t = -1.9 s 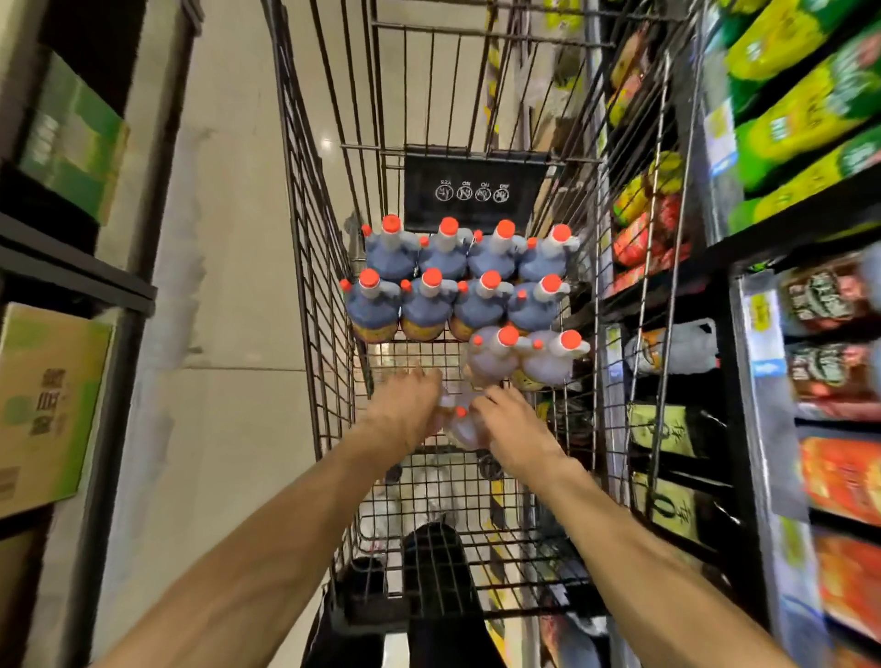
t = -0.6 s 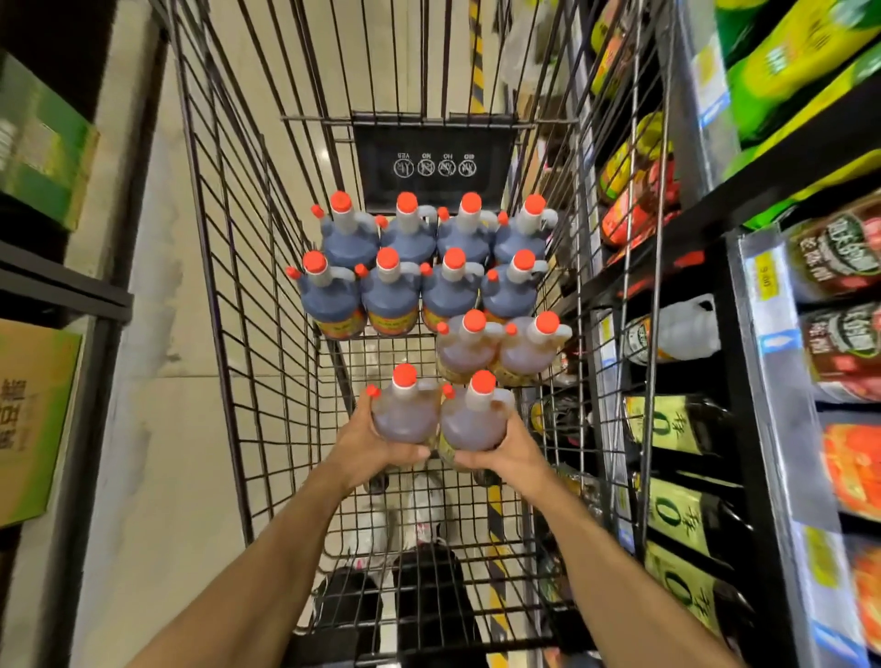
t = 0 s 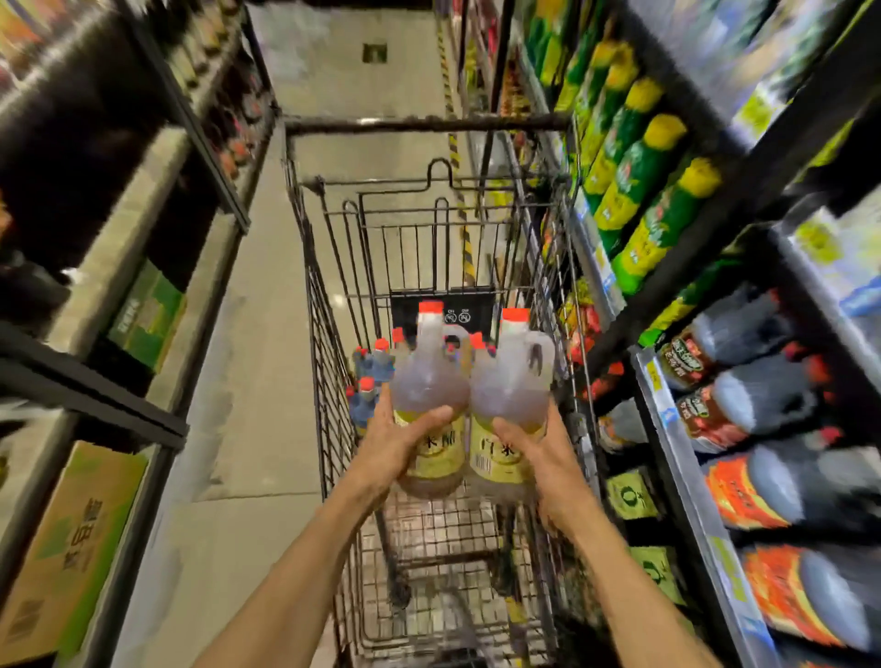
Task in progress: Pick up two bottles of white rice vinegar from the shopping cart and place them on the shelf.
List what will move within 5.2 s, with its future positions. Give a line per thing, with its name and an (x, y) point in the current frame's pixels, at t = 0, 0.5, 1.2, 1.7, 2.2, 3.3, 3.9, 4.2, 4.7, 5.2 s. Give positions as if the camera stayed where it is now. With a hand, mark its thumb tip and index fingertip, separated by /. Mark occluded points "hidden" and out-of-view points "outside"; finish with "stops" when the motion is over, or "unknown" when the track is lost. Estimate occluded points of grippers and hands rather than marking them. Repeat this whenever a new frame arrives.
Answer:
white rice vinegar bottle: (429, 406) (479, 311) hidden hidden hidden outside outside outside outside outside
white rice vinegar bottle: (508, 410) (691, 415) hidden hidden hidden hidden hidden hidden hidden hidden
left hand: (451, 415)/(423, 376) (526, 361)/(483, 237) unknown
right hand: (488, 426)/(515, 379) (623, 420)/(730, 324) unknown

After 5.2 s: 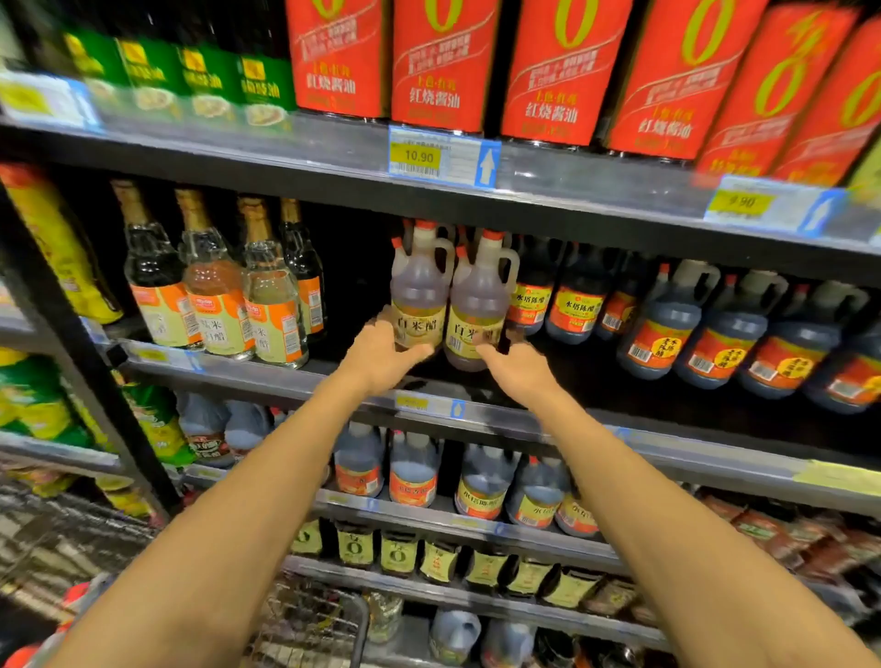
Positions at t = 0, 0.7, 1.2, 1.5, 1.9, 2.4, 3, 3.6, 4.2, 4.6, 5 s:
white rice vinegar bottle: hidden outside outside outside outside outside outside outside outside (70, 592) (227, 456)
white rice vinegar bottle: hidden (194, 635) (194, 635) (194, 635) (189, 645) outside outside outside (146, 616) (213, 550) (377, 451)
left hand: (430, 346)/(395, 317) (125, 536)/(85, 484) outside/(28, 667) outside outside outside outside outside outside (108, 623)/(48, 589) (250, 486)/(225, 426)
right hand: (474, 334)/(497, 337) (209, 520)/(234, 435) (118, 623)/(120, 563) (162, 642)/(151, 597) (196, 620)/(175, 618) outside outside outside outside/(116, 598) (129, 604)/(184, 527) (284, 478)/(355, 422)

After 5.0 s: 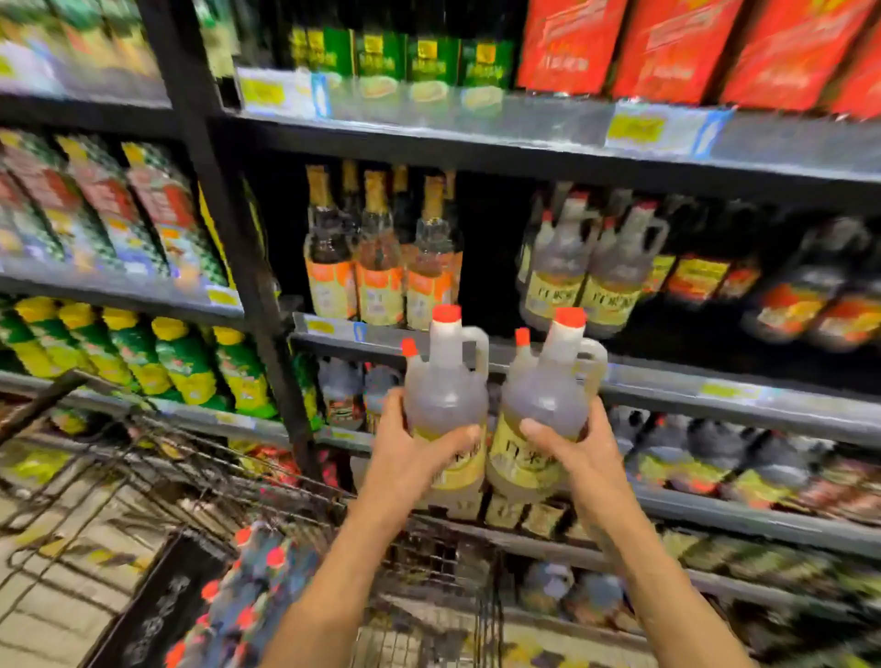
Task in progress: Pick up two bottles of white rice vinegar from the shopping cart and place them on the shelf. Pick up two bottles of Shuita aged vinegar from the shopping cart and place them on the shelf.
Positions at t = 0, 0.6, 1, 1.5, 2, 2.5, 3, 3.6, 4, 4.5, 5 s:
white rice vinegar bottle: (445, 410) (545, 288) (543, 270) (526, 284) stops
white rice vinegar bottle: (542, 410) (626, 329) (627, 312) (619, 294) (610, 294) (612, 299) (601, 305) stops
left hand: (478, 435)/(434, 385) (584, 289)/(530, 270) (578, 280)/(523, 258) (556, 299)/(504, 278) (551, 308)/(499, 286) (555, 308)/(503, 297) (508, 372)/(471, 327) (210, 539)/(183, 503) outside outside outside
right hand: (522, 426)/(552, 381) (621, 308)/(635, 310) (622, 294)/(636, 297) (610, 271)/(635, 275) (581, 297)/(634, 292) (582, 307)/(628, 307) (561, 378)/(583, 366) (278, 516)/(279, 454) (175, 639)/(156, 597) outside outside

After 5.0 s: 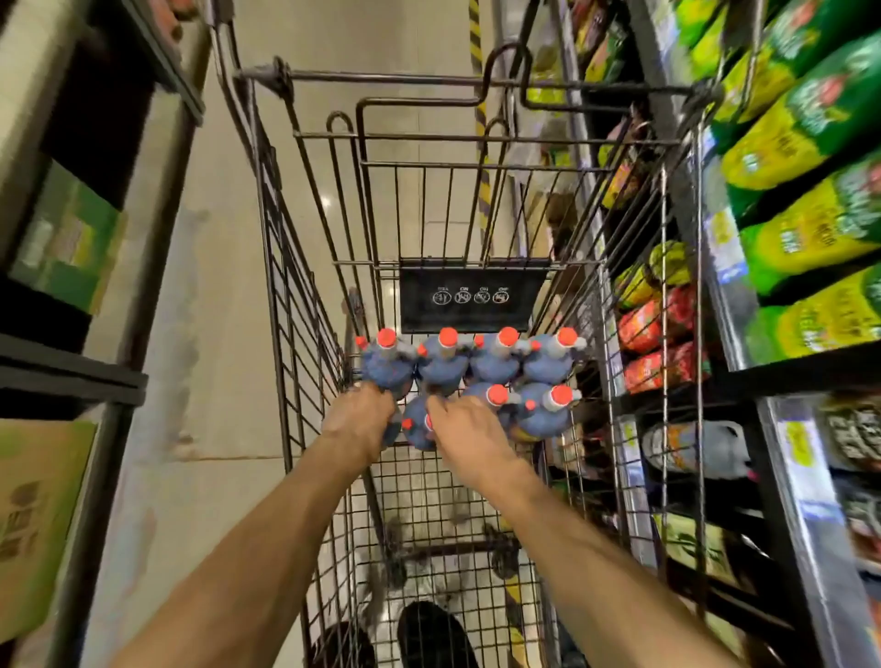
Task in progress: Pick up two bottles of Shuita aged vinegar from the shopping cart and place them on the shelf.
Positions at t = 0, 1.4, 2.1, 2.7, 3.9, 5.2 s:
dark Shuita aged vinegar bottle: (377, 420) (458, 480) (493, 450) hidden hidden hidden
dark Shuita aged vinegar bottle: (425, 423) (524, 482) (592, 471) hidden hidden hidden
left hand: (388, 424)/(384, 413) (478, 531)/(453, 466) (525, 517)/(493, 426) unknown
right hand: (448, 429)/(439, 403) (516, 530)/(534, 472) (575, 526)/(601, 450) unknown

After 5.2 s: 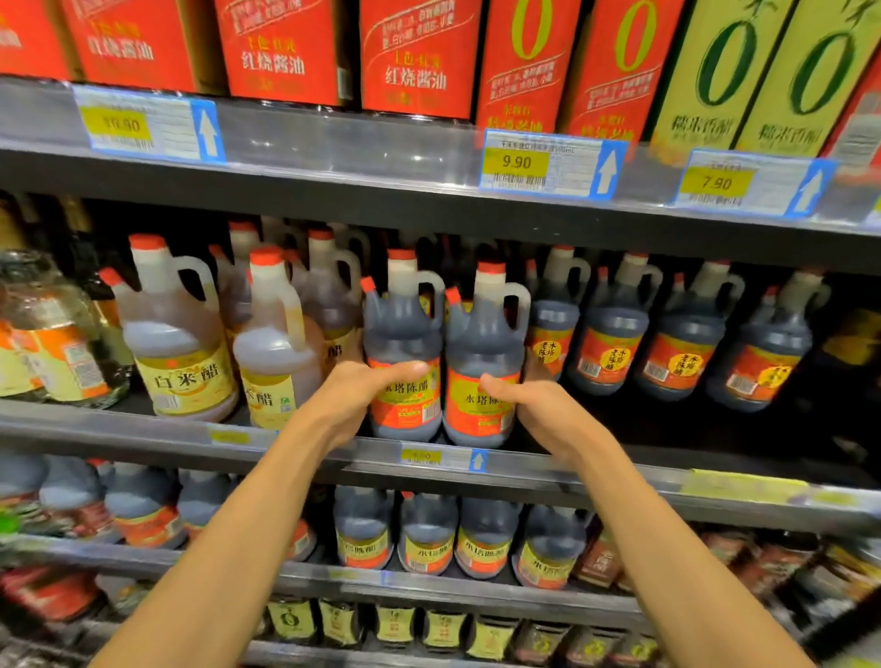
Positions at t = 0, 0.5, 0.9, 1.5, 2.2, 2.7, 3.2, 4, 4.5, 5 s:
dark Shuita aged vinegar bottle: (403, 350) (408, 354) (407, 350) (404, 317) (404, 305) (404, 308) (404, 307) (403, 317) stops
dark Shuita aged vinegar bottle: (483, 358) (487, 361) (487, 354) (474, 318) (470, 308) (471, 310) (471, 309) (474, 325) stops
left hand: (429, 374)/(421, 343) (428, 392)/(407, 352) (430, 349)/(387, 351) (422, 310)/(388, 313) (421, 303)/(385, 302) (417, 301)/(382, 306) (417, 302)/(382, 305) (403, 388)/(384, 387) (240, 553)/(237, 467) outside
right hand: (472, 380)/(477, 351) (478, 387)/(477, 363) (483, 357)/(501, 358) (465, 312)/(489, 321) (463, 307)/(487, 320) (467, 308)/(487, 322) (469, 309)/(488, 321) (457, 375)/(483, 378) (311, 555)/(386, 457) outside

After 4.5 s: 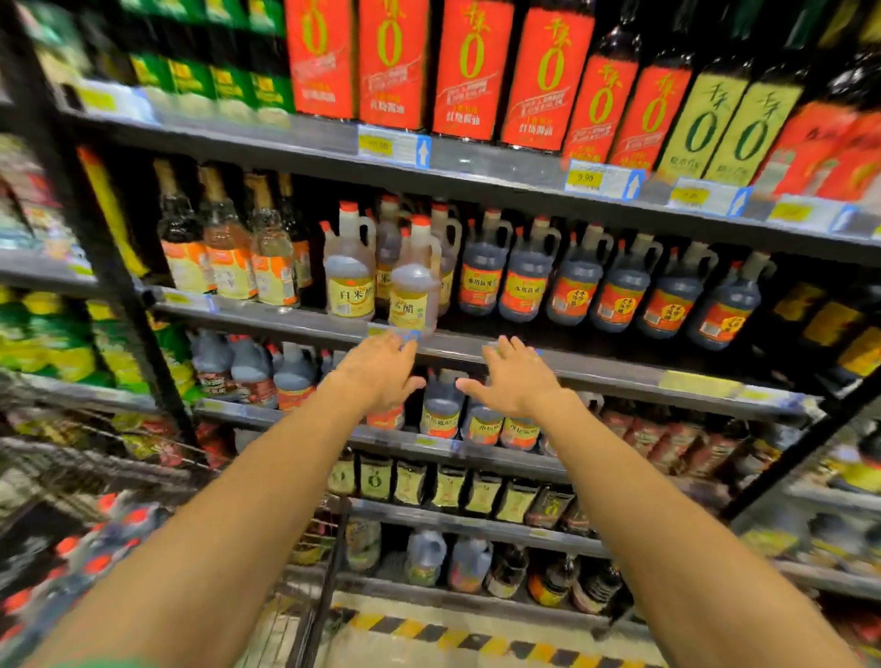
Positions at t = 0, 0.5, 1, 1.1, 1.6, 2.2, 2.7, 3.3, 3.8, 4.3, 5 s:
dark Shuita aged vinegar bottle: hidden (137, 587) (137, 587) (137, 587) (137, 587) (114, 644) (115, 665) (107, 659) (24, 609) outside (422, 357)
dark Shuita aged vinegar bottle: hidden (168, 546) (168, 546) (168, 546) (168, 546) (143, 594) (153, 596) (154, 593) (83, 530) (112, 411) (499, 375)
left hand: (420, 377)/(407, 339) (140, 475)/(100, 437) (64, 548)/(9, 549) (68, 556)/(17, 560) (129, 571)/(104, 579) (100, 626)/(88, 625) (149, 636)/outside (137, 630)/(80, 657) (49, 568)/(5, 587) (5, 446)/outside (444, 358)/(426, 327)
right hand: (458, 380)/(487, 343) (210, 448)/(234, 394) (116, 497)/(112, 469) (124, 508)/(112, 482) (152, 532)/(140, 530) (137, 578)/(124, 582) (169, 590)/(126, 578) (161, 594)/(131, 584) (74, 531)/(63, 511) (68, 432)/(105, 390) (480, 377)/(503, 354)

